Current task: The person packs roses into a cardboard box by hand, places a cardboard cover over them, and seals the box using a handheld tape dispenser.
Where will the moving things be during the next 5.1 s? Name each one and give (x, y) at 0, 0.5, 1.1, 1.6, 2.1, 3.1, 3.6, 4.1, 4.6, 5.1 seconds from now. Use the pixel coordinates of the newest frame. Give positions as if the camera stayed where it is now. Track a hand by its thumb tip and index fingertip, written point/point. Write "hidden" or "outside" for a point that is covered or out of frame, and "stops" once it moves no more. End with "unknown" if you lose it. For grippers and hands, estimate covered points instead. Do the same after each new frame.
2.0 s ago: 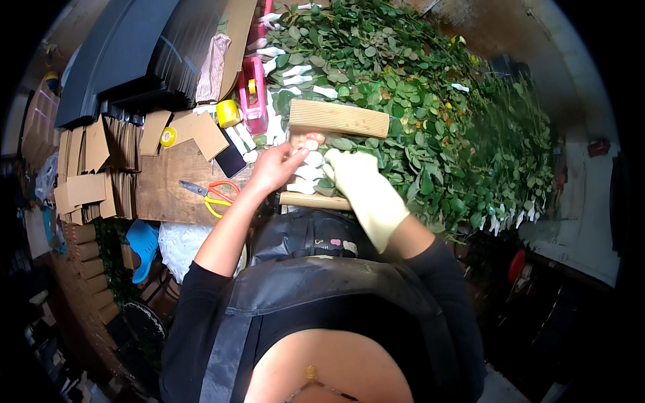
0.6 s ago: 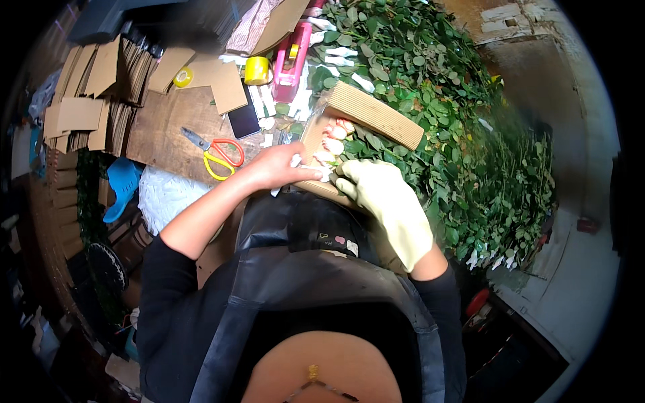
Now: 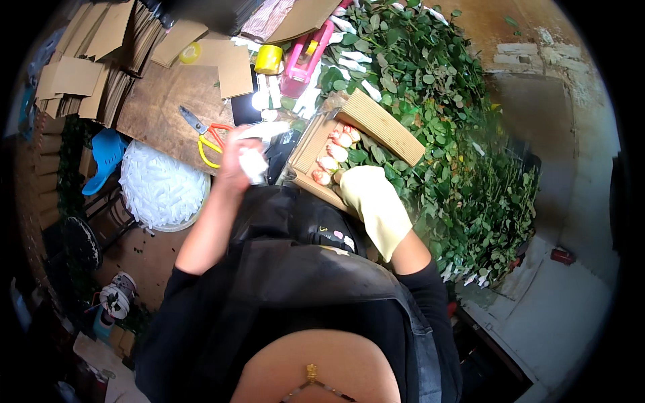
pair of pink roses: (331, 169) (334, 161) (356, 174) (364, 178) (361, 179) (356, 178) (356, 177) (351, 179) stops
left hand: (244, 130)/(247, 141) (238, 153)/(231, 150) (354, 181)/(355, 168) (350, 174)/(360, 166) (352, 184)/(353, 174) (352, 182)/(349, 175) (349, 169)/(348, 166) (334, 162)/(334, 157) (349, 192)/(345, 188) (343, 172)/(336, 175)
right hand: (345, 185)/(345, 185) (345, 162)/(354, 156) (348, 182)/(351, 164) (357, 183)/(360, 171) (356, 185)/(358, 169) (354, 187)/(359, 167) (356, 186)/(357, 169) (353, 188)/(355, 169) stops

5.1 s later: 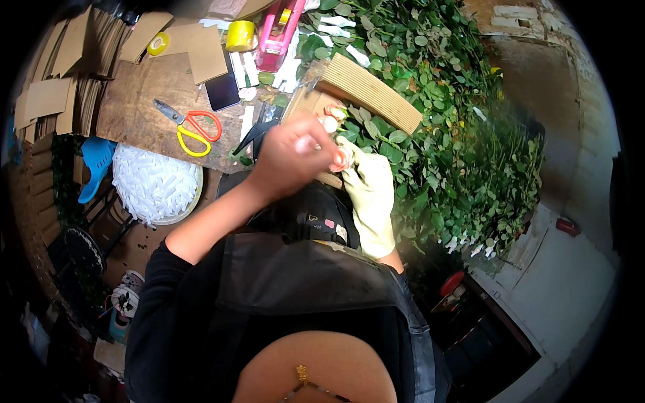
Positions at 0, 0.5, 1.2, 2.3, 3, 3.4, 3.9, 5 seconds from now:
pair of pink roses: (342, 159) (345, 158) (344, 158) (348, 157) (335, 137) (331, 141) (385, 193) (380, 188)
pale pink rose petal: (303, 144) hidden hidden (227, 141) stops
left hand: (330, 149)/(322, 152) (335, 161)/(343, 154) (339, 170)/(331, 171) (328, 134)/(342, 122) (280, 132)/(297, 104) (284, 132)/(296, 106) (357, 196)/(378, 172) (361, 198)/(369, 178)
right hand: (342, 164)/(343, 141) (342, 162)/(347, 141) (343, 168)/(344, 145) (347, 163)/(348, 143) (342, 152)/(348, 134) (336, 152)/(345, 146) (377, 201)/(379, 178) (365, 194)/(367, 176)

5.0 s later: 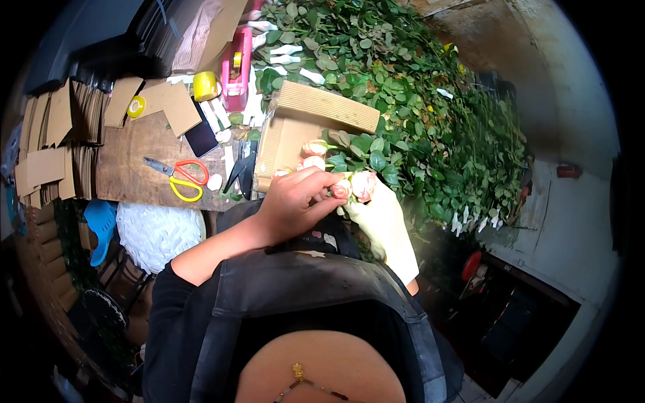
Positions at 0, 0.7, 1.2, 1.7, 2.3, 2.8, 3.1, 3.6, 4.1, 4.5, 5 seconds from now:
pair of pink roses: (354, 187) (347, 193) (379, 198) (521, 233) hidden hidden hidden (557, 216) (536, 205) (521, 216) (571, 276)
left hand: (339, 201)/(340, 181) (311, 191)/(332, 173) (308, 160)/(309, 149) (295, 165)/(295, 150) (281, 163)/(277, 152) (279, 165)/(272, 156) (280, 169)/(283, 152) (404, 159)/(400, 149) (413, 147)/(410, 136) (400, 142)/(396, 135) (381, 185)/(387, 173)
right hand: (342, 197)/(340, 181) (338, 194)/(335, 186) (363, 198)/(364, 191) (552, 246)/(549, 245) unknown

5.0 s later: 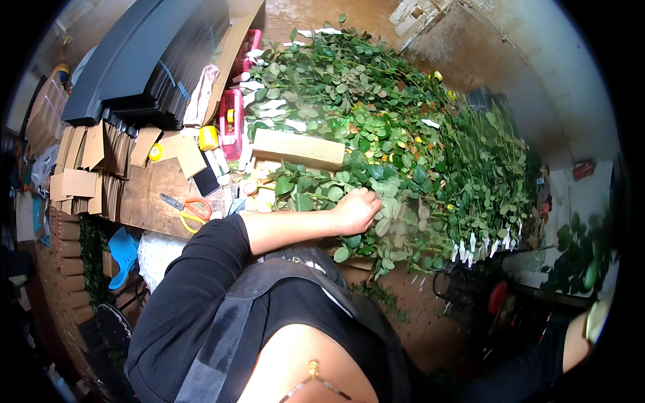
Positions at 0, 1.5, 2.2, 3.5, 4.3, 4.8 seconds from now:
pair of pink roses: (574, 257) (341, 94) (89, 87) (108, 78) stops
left hand: (369, 219)/(374, 207) (254, 118)/(267, 87) (128, 104)/(129, 103) (272, 204)/(274, 191) (273, 212)/(281, 192) (267, 217)/(278, 200)
right hand: (507, 233)/(504, 210) (375, 78)/(364, 75) (345, 121)/(340, 89) (368, 210)/(368, 196) (380, 188)/(377, 180) (396, 80)/(394, 78)

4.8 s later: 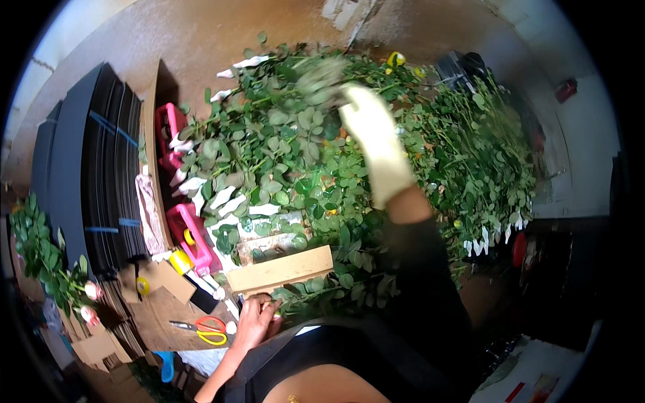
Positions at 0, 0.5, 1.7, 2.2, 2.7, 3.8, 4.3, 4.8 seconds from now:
long-stemmed pink rose: (321, 83) (380, 209) (313, 313) (325, 339) (323, 301) (256, 322) stops
long-stemmed pink rose: hidden hidden hidden hidden hidden hidden (243, 152) (314, 297)
white net sleeve: hidden hidden (267, 312) (299, 337) (276, 287) (215, 299) (214, 300) hidden
white net sleeve: hidden hidden hidden hidden hidden hidden (194, 178) (251, 313)
left hand: (276, 320)/(278, 302) (281, 318)/(281, 300) (283, 321)/(271, 292) (309, 339)/(297, 321) (271, 288)/(275, 272) (218, 311)/(217, 305) (221, 307)/(218, 304) (212, 328)/(228, 307)
right hand: (353, 104)/(349, 99) (411, 178)/(414, 184) (380, 283)/(377, 279) (389, 290)/(383, 284) (396, 265)/(388, 261) (333, 218)/(326, 205) (288, 134)/(274, 122) (381, 264)/(358, 267)

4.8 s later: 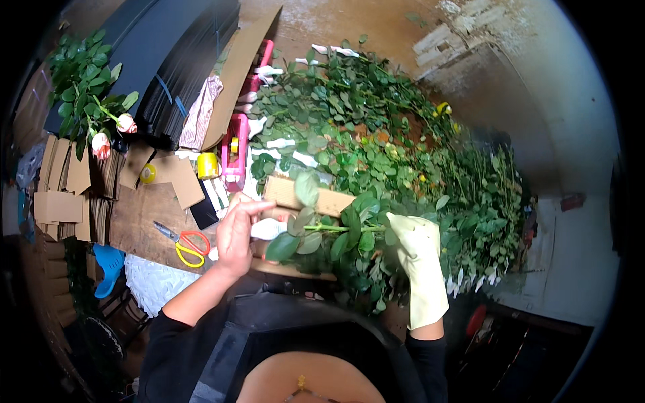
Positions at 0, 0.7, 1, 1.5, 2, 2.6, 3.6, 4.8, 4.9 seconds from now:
long-stemmed pink rose: (274, 236) (274, 236) (274, 236) (274, 236) (274, 236) (274, 236) (274, 236) (278, 223) (278, 223)
long-stemmed pink rose: (343, 228) (312, 270) (338, 226) (314, 233) (314, 233) (314, 233) (305, 226) (305, 211) (305, 211)
white net sleeve: (268, 230) (246, 257) (155, 275) hidden hidden hidden hidden hidden hidden
left hand: (242, 212)/(265, 204) (218, 245)/(227, 254) (162, 270)/(161, 278) (254, 245)/(257, 221) (263, 248)/(275, 221) (273, 262)/(275, 219) (280, 248)/(277, 218) (279, 236)/(274, 210) (279, 236)/(275, 211)
right hand: (398, 228)/(388, 215) (383, 275)/(364, 262) (394, 251)/(385, 240) (340, 267)/(342, 253) (281, 249)/(279, 248) (288, 248)/(298, 249) (290, 248)/(293, 239) (288, 232)/(294, 227) (289, 231)/(295, 227)

